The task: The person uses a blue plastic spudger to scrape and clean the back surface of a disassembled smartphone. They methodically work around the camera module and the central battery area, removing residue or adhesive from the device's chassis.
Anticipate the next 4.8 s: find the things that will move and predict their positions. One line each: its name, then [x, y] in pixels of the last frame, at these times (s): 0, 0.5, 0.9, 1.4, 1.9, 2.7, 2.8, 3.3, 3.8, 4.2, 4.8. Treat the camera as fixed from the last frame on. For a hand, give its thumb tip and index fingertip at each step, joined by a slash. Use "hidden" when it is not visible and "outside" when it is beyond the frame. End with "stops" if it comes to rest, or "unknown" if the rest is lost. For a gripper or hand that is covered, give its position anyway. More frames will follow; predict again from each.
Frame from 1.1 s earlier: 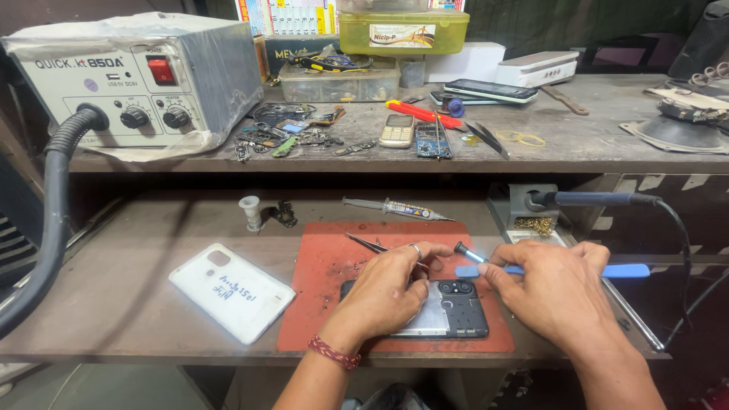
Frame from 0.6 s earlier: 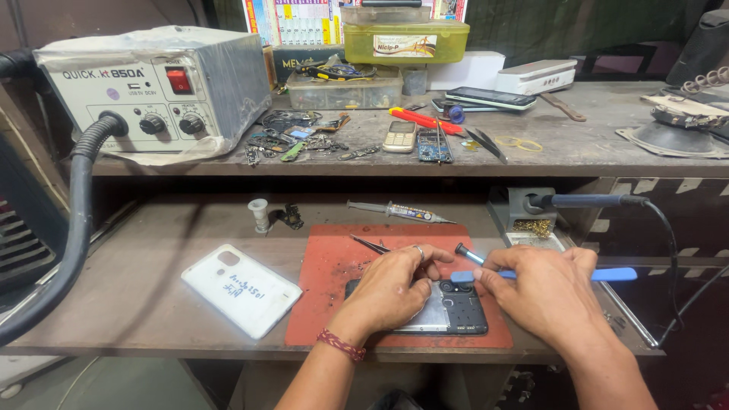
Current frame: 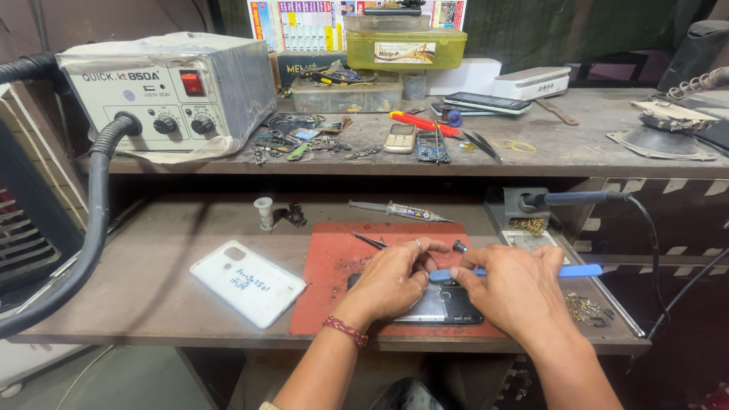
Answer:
blue plastic spudger: [515, 273] [514, 267] [504, 256] [494, 253] [503, 249] [504, 244] [503, 243] [551, 262] [546, 265] [560, 259] [537, 274]
left hand: [420, 278]/[443, 250] [420, 278]/[443, 249] [421, 276]/[443, 248] [420, 272]/[440, 247] [422, 274]/[444, 256] [415, 273]/[443, 254] [413, 273]/[442, 254] [425, 277]/[443, 260] [435, 281]/[445, 272] [433, 280]/[444, 273] [373, 287]/[384, 265]
right hand: [454, 269]/[463, 267] [460, 271]/[471, 271] [459, 269]/[474, 271] [454, 265]/[464, 261] [458, 271]/[469, 270] [456, 269]/[468, 267] [453, 268]/[466, 265] [491, 274]/[503, 277] [486, 282]/[496, 283] [503, 267]/[510, 270] [490, 277]/[492, 255]

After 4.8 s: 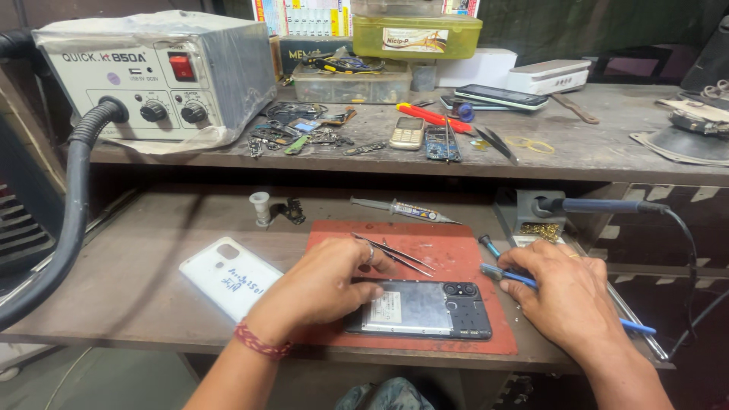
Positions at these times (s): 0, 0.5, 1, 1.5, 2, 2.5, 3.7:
blue plastic spudger: [567, 300] [578, 317] stops
black smartphone with exposed back: [419, 309] [420, 308] [419, 309] [403, 306] stops
left hand: [375, 294]/[387, 270] [356, 329]/[371, 283] [351, 339]/[369, 281] [338, 338]/[354, 278] [341, 337]/[361, 269] stops
right hand: [501, 285]/[503, 261] [474, 332]/[469, 279] [468, 344]/[460, 276] [457, 339]/[442, 275] [447, 342]/[440, 277] [446, 348]/[432, 284] [449, 343]/[445, 274]

